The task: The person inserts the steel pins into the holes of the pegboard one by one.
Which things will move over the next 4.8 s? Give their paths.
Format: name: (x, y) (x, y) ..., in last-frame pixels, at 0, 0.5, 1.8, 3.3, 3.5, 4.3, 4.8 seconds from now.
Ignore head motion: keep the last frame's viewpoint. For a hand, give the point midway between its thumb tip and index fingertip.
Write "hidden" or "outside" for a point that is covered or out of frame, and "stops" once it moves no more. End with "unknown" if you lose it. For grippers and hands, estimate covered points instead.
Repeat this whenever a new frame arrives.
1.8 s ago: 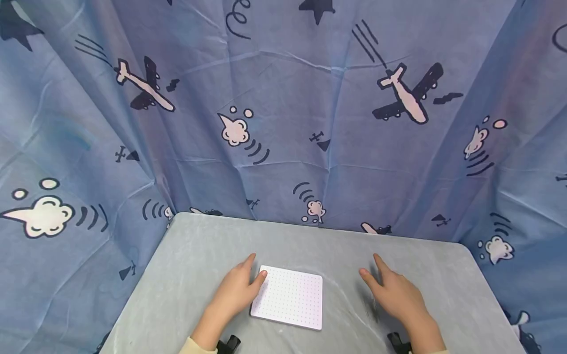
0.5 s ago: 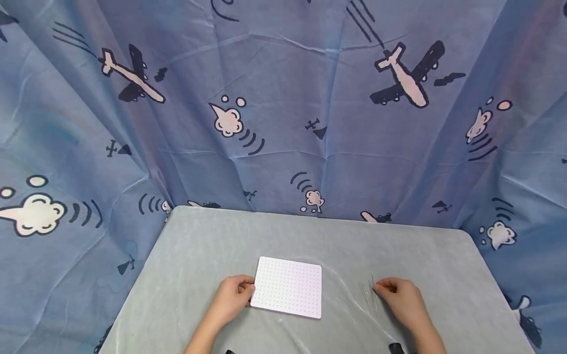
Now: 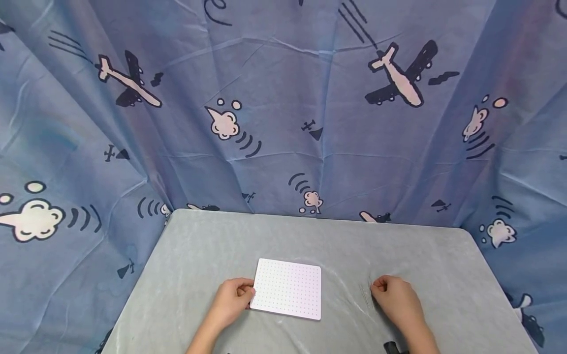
right hand: (383, 288) (387, 293) (383, 283) (322, 278) (323, 279) (320, 284) (319, 284)

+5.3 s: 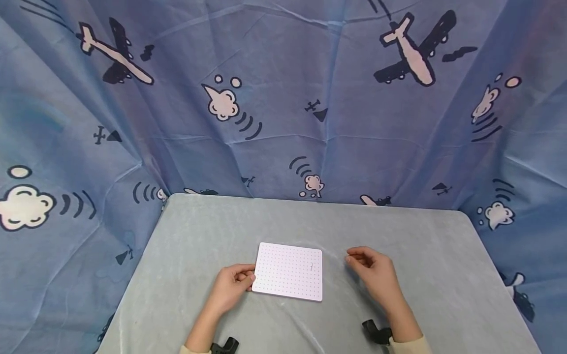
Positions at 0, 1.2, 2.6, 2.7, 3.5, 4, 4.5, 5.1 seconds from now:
right hand: (355, 254) (395, 272) (385, 277) (386, 277) (386, 277) (387, 280) (390, 275) (390, 272)

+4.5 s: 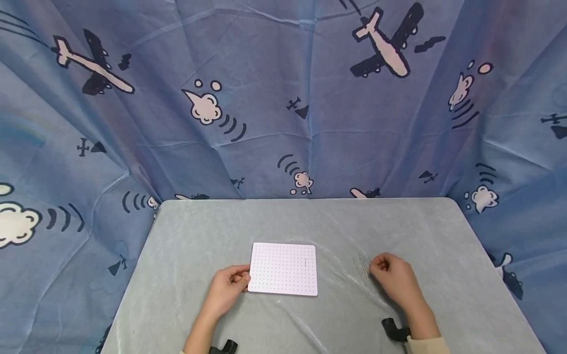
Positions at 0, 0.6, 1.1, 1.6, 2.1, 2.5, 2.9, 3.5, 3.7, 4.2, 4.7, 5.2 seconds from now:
thin steel pin: (370, 267) (371, 265) (365, 255) (344, 249) (317, 262) (315, 265) stops
right hand: (381, 265) (381, 262) (374, 253) (353, 250) (328, 260) (325, 264) (324, 266) (322, 268) (323, 267) (340, 260) (364, 258) (378, 263)

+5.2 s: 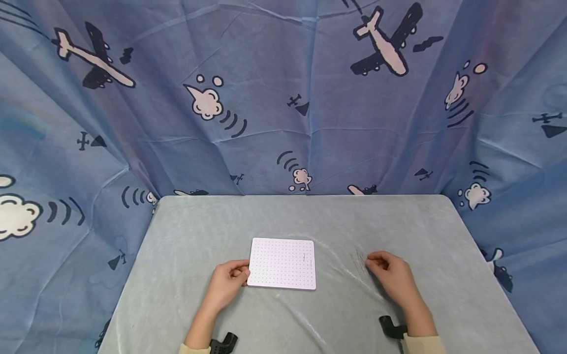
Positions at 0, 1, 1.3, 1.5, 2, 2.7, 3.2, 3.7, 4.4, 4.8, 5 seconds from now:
thin steel pin: hidden hidden hidden hidden (364, 262) (364, 262) (366, 256) (356, 250) (321, 263) (311, 267) (310, 267)
right hand: (375, 258) (375, 265) (377, 268) (379, 269) (375, 266) (377, 265) (375, 256) (364, 251) (330, 262) (322, 266) (320, 268)

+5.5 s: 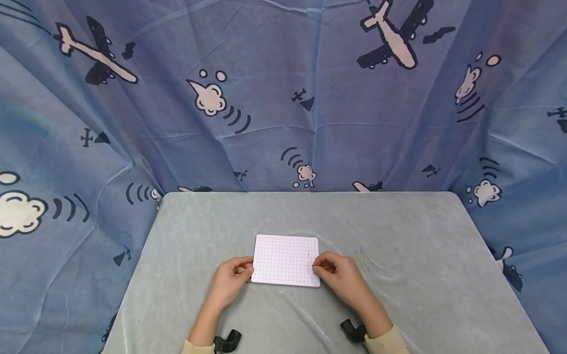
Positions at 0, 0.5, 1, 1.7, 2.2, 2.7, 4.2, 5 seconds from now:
right hand: (323, 268) (322, 269) (322, 269) (338, 261) (366, 257) (379, 260) (382, 258) (372, 251)

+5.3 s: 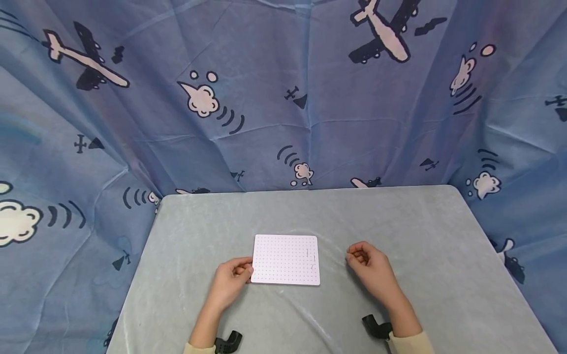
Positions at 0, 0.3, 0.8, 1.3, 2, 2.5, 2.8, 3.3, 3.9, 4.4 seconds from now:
thin steel pin: (346, 255) (336, 259) (323, 261) (317, 268) stops
right hand: (356, 253) (346, 257) (331, 261) (325, 267) (326, 268) (324, 270) (323, 271) (346, 258) (372, 253) (373, 255)

